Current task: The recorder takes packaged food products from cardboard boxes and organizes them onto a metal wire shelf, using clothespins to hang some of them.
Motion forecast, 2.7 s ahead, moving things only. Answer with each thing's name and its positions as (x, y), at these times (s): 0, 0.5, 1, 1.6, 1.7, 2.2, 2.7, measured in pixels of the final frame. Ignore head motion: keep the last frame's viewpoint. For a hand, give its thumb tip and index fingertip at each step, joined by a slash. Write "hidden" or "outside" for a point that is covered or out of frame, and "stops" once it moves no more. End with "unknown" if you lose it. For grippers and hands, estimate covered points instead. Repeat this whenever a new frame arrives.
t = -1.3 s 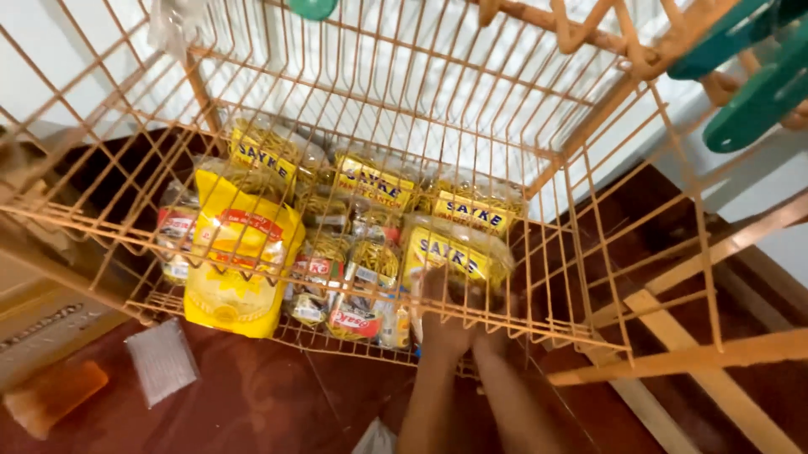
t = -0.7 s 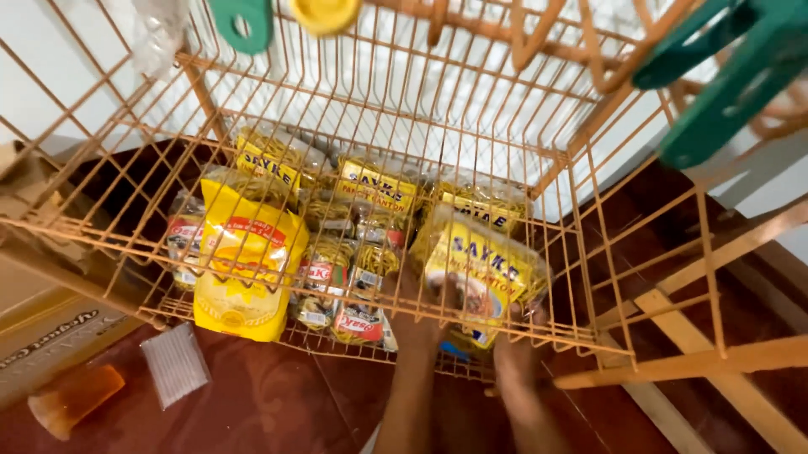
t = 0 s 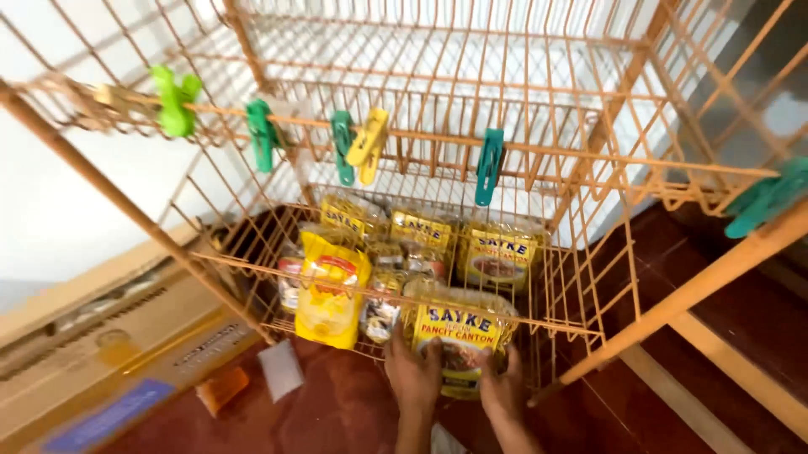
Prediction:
yellow Sayke pancit canton noodle pack: (457, 338) (405, 380) (304, 406) outside hidden hidden hidden
left hand: (436, 340)/(397, 320) (380, 399)/(336, 383) (269, 452)/outside unknown
right hand: (483, 349)/(497, 338) (439, 380)/(453, 364) (356, 392)/(371, 359) outside outside unknown

